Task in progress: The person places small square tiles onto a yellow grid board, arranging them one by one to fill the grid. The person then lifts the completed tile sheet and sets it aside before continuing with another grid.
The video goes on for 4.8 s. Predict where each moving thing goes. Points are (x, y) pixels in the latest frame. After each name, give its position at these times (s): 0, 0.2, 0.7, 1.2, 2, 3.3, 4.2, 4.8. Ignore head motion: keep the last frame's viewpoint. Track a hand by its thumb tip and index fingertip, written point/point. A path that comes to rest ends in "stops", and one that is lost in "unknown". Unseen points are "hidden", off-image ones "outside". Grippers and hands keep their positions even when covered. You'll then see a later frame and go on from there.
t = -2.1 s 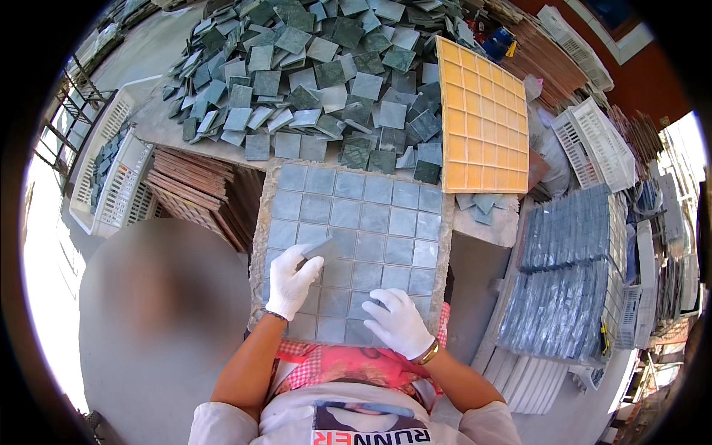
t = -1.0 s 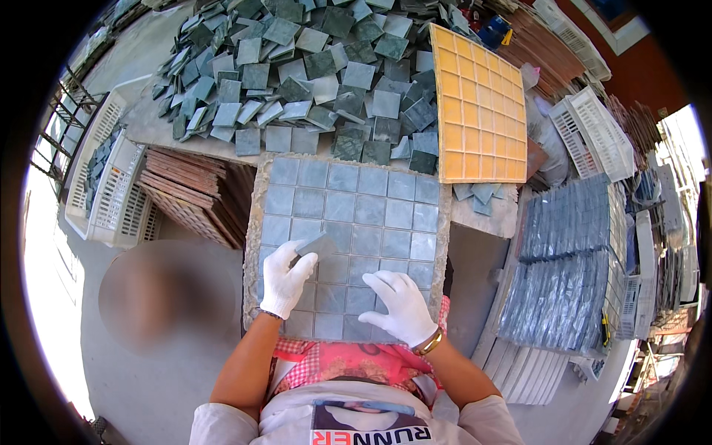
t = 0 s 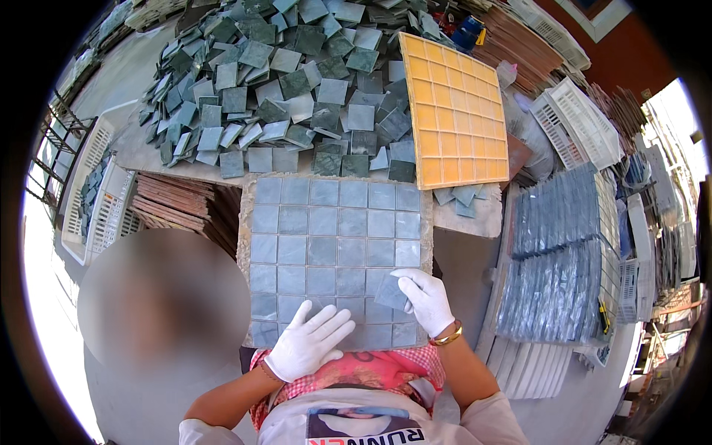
blue-gray square tile: (392, 293) (410, 277) (469, 202) stops
gray square tile: (378, 336) (378, 336) (378, 336) (378, 336) (378, 336) (378, 336) (394, 334) (404, 333)
left hand: (340, 352)/(350, 325) (331, 353)/(348, 329) (302, 356)/(317, 336) (308, 363)/(321, 335) (415, 325)/(427, 287) (331, 342)/(332, 305) (357, 354)/(366, 317) (349, 354)/(366, 350)
right hand: (400, 280)/(391, 277) (424, 270)/(414, 263) (436, 248)/(447, 222) (399, 334)/(389, 323) (445, 296)/(441, 284) (390, 319)/(421, 276) (383, 358)/(388, 345) (414, 330)/(414, 320)

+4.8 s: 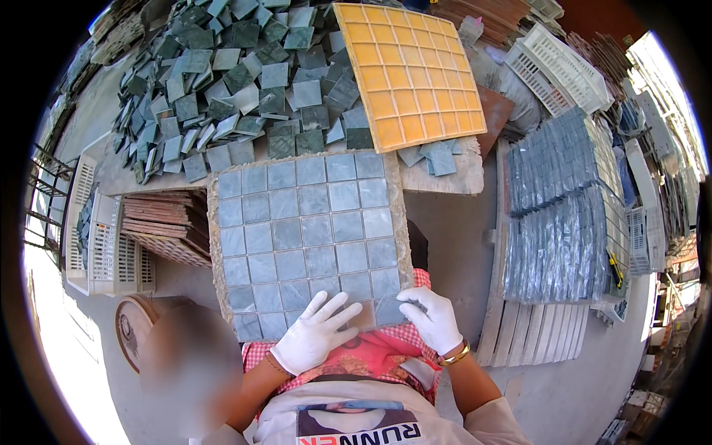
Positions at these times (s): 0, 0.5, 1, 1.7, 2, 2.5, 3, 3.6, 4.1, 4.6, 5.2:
gray square tile: (388, 311) (386, 298) (364, 312) (359, 316) (369, 315) (362, 316) hidden hidden hidden hidden hidden
left hand: (336, 339)/(353, 333) (341, 337)/(357, 324) (345, 343)/(360, 331) (328, 343)/(340, 330) (341, 336)/(354, 319) (337, 335)/(353, 320) (343, 331)/(359, 314) (356, 332)/(360, 304) (358, 326)/(364, 313) (315, 289)/(317, 276) (324, 297)/(326, 287)
right hand: (401, 307)/(400, 295) (398, 293)/(395, 283) (372, 306)/(369, 299) (370, 318)/(368, 303) (375, 313)/(383, 307) (382, 288)/(410, 255) (378, 280)/(392, 261) (429, 238)/(435, 230) (425, 173)/(451, 163) (337, 148)/(341, 129) (323, 146)/(314, 133)

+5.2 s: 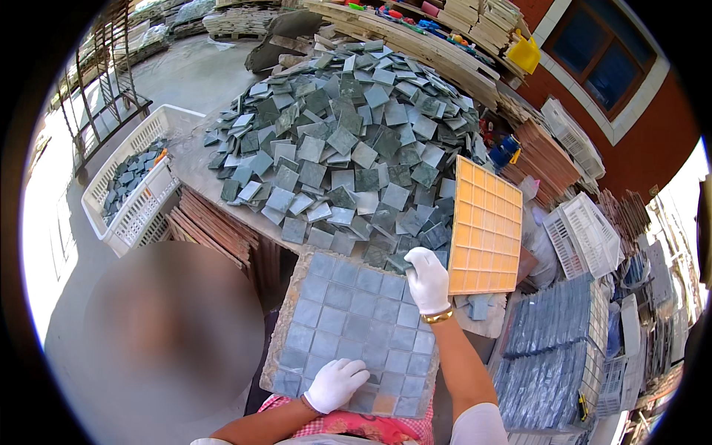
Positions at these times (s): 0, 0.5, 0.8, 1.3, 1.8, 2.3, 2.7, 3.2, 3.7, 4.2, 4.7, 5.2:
gray square tile: hidden (363, 382) (360, 377) (363, 375) (359, 370) (373, 364) (370, 360) (369, 354) (372, 356) (374, 373) (327, 345) (329, 346)
gray-green square tile: (399, 264) (378, 371) (370, 373) (368, 372) (363, 366) (377, 359) (376, 355) (375, 352) (379, 354) (386, 380) (391, 403) (384, 404)
left hand: (357, 380)/(364, 373) (348, 382)/(358, 364) (350, 379)/(359, 363) (354, 375)/(357, 359) (348, 371)/(353, 357) (360, 363)/(367, 351) (359, 361)/(366, 348) (362, 356)/(366, 345) (364, 361)/(367, 346) (366, 378)/(372, 361) (322, 345)/(328, 338) (324, 346)/(327, 337)
right hand: (407, 269)/(408, 258) (387, 377)/(386, 364) (376, 383)/(371, 369) (375, 385)/(376, 367) (365, 377)/(366, 362) (374, 367)/(379, 354) (373, 360)/(377, 349) (373, 357)/(377, 348) (382, 363)/(383, 349) (393, 374)/(384, 369) (401, 400)/(397, 393) (385, 406)/(384, 394)

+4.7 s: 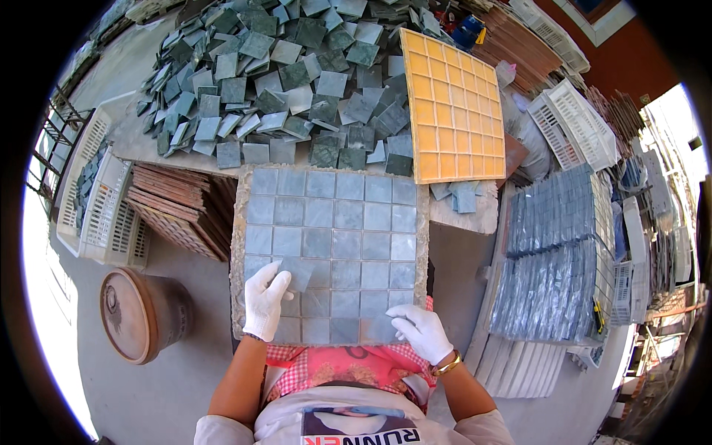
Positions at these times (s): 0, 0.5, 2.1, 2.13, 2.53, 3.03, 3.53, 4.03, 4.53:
grid board filled with blue-gray tiles: (332, 251) (332, 251) (330, 251) (330, 253) (322, 259) (237, 279) (142, 321) (138, 313) (128, 314)
gray square tile: (295, 274) (298, 274) (486, 190) (486, 190) (486, 190) hidden hidden hidden hidden
gray-green square tile: (380, 329) (373, 331) (365, 332) (365, 332) (365, 332) (365, 332) hidden hidden hidden
left hand: (287, 275)/(294, 266) (289, 276)/(293, 264) (229, 285)/(223, 269) (232, 283)/(228, 269) (237, 279)/(252, 271) (220, 343)/(239, 337) (163, 388)/(165, 377) (149, 372)/(156, 365) (160, 347)/(180, 327)
right hand: (393, 323)/(388, 315) (377, 332)/(373, 318) (424, 268)/(430, 263) (421, 273)/(427, 268) (428, 276)/(424, 284) (345, 249)/(343, 242) (319, 252)/(318, 233) (357, 258)/(359, 241) (349, 284)/(351, 267)

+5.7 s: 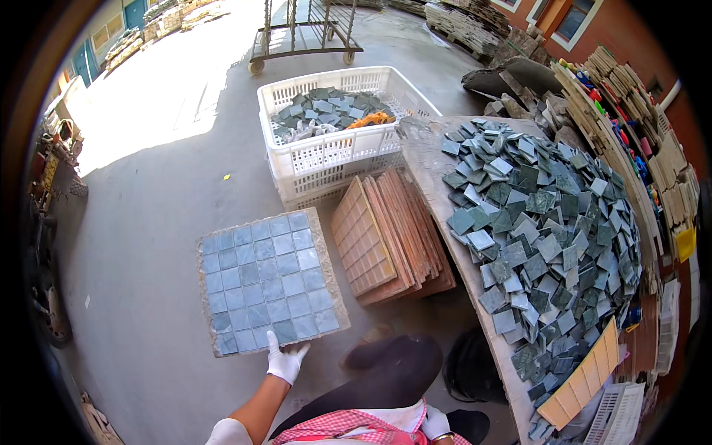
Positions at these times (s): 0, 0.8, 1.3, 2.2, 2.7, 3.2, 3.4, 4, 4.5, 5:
grid board filled with blue-gray tiles: (268, 281) (306, 297) stops
yellow grid board: (584, 378) (584, 378) (582, 377) (549, 400) (456, 416) (464, 410) (469, 406) stops
left hand: (266, 331)/(285, 331) (378, 252)/(368, 255) (366, 289)/(368, 281) (479, 400)/(483, 372) (406, 398)/(414, 380) (431, 374)/(430, 361) (440, 333)/(437, 305) (483, 315)/(487, 275) (503, 319)/(509, 298) (492, 341)/(509, 312)
right hand: (418, 412)/(421, 406) (416, 414)/(418, 407) (539, 416)/(532, 409) outside/(466, 435) outside outside (506, 435)/(517, 432) (557, 348)/(569, 350) (554, 352)/(565, 345) (539, 361)/(549, 355)

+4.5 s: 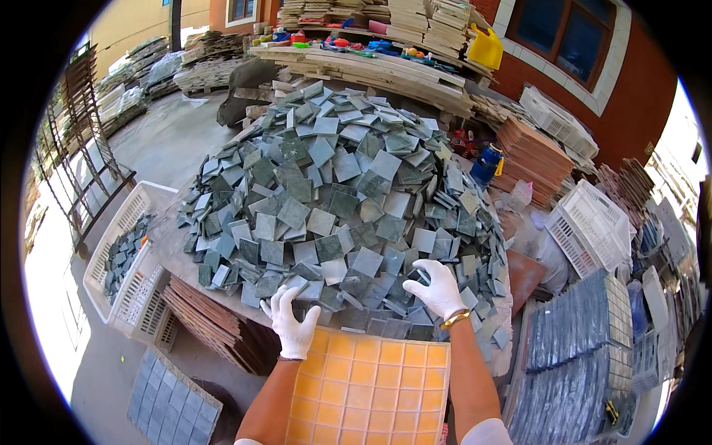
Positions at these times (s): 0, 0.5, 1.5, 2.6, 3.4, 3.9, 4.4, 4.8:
small bunch of dark gray tiles: hidden hidden (361, 396) (374, 423) (391, 341) (391, 341) (391, 341) hidden
handful of gray-green tiles: hidden hidden hidden hidden (382, 300) (381, 302) (374, 303) (377, 353)
left hand: (313, 309)/(296, 292) (326, 333)/(306, 302) (313, 369)/(379, 371) (355, 404)/(383, 403) (333, 302)/(312, 270) (366, 298)/(344, 276) (358, 311)/(354, 298) (356, 388)/(360, 374)
right hand: (405, 286)/(416, 266) (387, 311)/(397, 295) (370, 410)/(373, 392) (378, 419)/(378, 409) (423, 282)/(428, 267) (396, 293)/(415, 276) (381, 313)/(389, 289) (372, 385)/(380, 365)

